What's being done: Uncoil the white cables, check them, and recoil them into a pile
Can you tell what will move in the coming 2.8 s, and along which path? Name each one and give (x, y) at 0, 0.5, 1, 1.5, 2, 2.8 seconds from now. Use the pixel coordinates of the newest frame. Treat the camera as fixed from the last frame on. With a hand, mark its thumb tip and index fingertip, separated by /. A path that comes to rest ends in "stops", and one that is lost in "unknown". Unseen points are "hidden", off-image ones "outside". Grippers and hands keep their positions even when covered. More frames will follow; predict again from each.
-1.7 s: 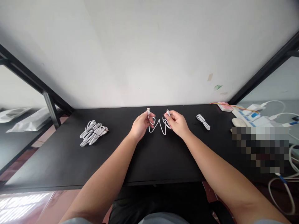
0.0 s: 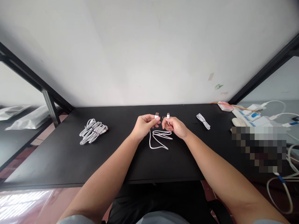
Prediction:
white USB cable: (160, 136) (160, 133) (163, 130) stops
left hand: (160, 119)/(159, 119) (159, 119)/(159, 117) (163, 123)/(163, 119) (163, 123)/(163, 119) (163, 123)/(163, 120) (150, 110)/(152, 116)
right hand: (166, 118)/(164, 129) (167, 120)/(165, 125) (168, 123)/(175, 126) (167, 123)/(176, 127) (167, 124)/(176, 127) (170, 114)/(166, 119)

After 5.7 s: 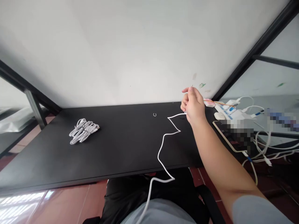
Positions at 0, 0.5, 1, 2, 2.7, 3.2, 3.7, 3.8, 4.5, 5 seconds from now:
white USB cable: (160, 151) (160, 149) (153, 127) (151, 123) (152, 120) (152, 120) (151, 119) (151, 119) (150, 120) (149, 116)
right hand: (192, 85)/(185, 93) (183, 89)/(178, 96) (199, 89)/(190, 91) (166, 102)/(159, 107) (179, 99)/(173, 106) (164, 106)/(162, 112) (164, 105)/(162, 113) (164, 106)/(163, 113) (156, 124)/(161, 120) (162, 113)/(168, 114)

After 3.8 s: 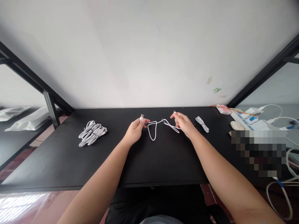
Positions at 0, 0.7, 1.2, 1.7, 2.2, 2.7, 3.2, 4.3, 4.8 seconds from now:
white USB cable: (160, 125) (158, 126) (157, 122) (157, 124) (158, 124) (160, 124) (159, 123) (158, 119) (160, 118)
left hand: (145, 119)/(149, 122) (155, 130)/(149, 134) (146, 120)/(144, 125) (144, 120)/(145, 123) (156, 138)/(149, 126) (151, 138)/(155, 131) (148, 136)/(149, 135) (148, 125)/(145, 122) (146, 125)/(144, 128)
right hand: (174, 112)/(172, 119) (165, 131)/(170, 127) (171, 120)/(177, 120) (165, 130)/(172, 123) (168, 125)/(171, 121) (170, 126)/(173, 122) (170, 126)/(171, 111) (169, 117)/(168, 117) (177, 111)/(173, 115)

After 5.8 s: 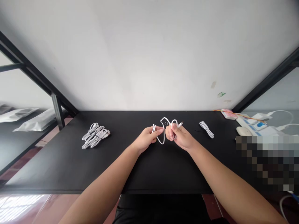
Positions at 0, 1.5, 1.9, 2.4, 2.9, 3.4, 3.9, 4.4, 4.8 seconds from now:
white USB cable: (163, 128) (153, 127) (156, 131) (160, 140) (161, 141) (154, 134) (158, 132) (158, 133) (158, 136)
left hand: (164, 131)/(165, 131) (151, 120)/(152, 123) (153, 120)/(148, 129) (164, 132)/(162, 140) (168, 151)/(163, 141) (161, 130)/(158, 137) (163, 131)/(162, 134) (163, 131)/(164, 135) (158, 125)/(160, 137)
right hand: (172, 124)/(171, 137) (161, 129)/(165, 132) (163, 128)/(162, 129) (163, 134)/(162, 142) (160, 134)/(162, 133) (159, 150)/(155, 132) (162, 128)/(160, 134) (165, 125)/(161, 131) (163, 127)/(162, 136)

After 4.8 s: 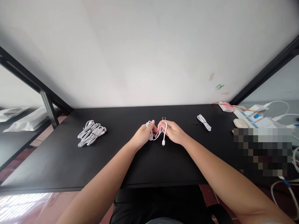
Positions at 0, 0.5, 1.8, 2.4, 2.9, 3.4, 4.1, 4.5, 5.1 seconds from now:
white USB cable: (156, 131) (154, 129) (153, 126) (155, 128) (159, 134) (151, 122) (149, 122) (150, 123) (155, 126)
small twist tie: (164, 118) (164, 118) (164, 118) (164, 118) (164, 118) (164, 118) (160, 123) (157, 126) (158, 127)
left hand: (155, 120)/(158, 131) (164, 133)/(161, 132) (151, 117)/(153, 123) (151, 117)/(154, 125) (166, 139)/(160, 137) (154, 122)/(151, 130) (154, 124)/(152, 128) (149, 121)/(147, 129) (158, 126)/(153, 135)
right hand: (160, 122)/(160, 131) (159, 126)/(154, 123) (156, 132)/(155, 126) (159, 123)/(160, 128) (157, 127)/(160, 129) (167, 122)/(165, 119) (164, 122)/(163, 125) (159, 126)/(160, 128) (158, 125)/(159, 127)

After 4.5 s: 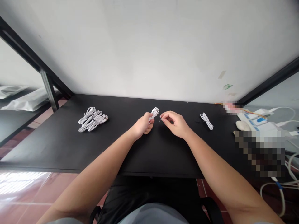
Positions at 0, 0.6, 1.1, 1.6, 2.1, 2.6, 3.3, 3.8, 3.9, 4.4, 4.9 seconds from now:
white USB cable: (153, 115) (158, 119) (159, 118) (159, 116) (158, 115) (158, 116) (163, 119) (164, 120) (164, 120) (163, 118) (164, 115)
left hand: (153, 114)/(150, 122) (161, 119)/(155, 128) (161, 118)/(156, 128) (157, 117)/(156, 124) (156, 114)/(158, 123) (155, 113)/(155, 126) (161, 117)/(159, 128) (163, 118)/(157, 128) (163, 117)/(156, 127) (161, 114)/(157, 126) unknown
right hand: (163, 119)/(164, 122) (162, 118)/(162, 120) (163, 121)/(161, 123) (161, 122)/(162, 121) (161, 119)/(158, 119) (158, 121)/(158, 120) (160, 126)/(161, 115) (161, 128)/(158, 118) (161, 127)/(158, 119) (159, 124)/(160, 122) (160, 122)/(160, 121)

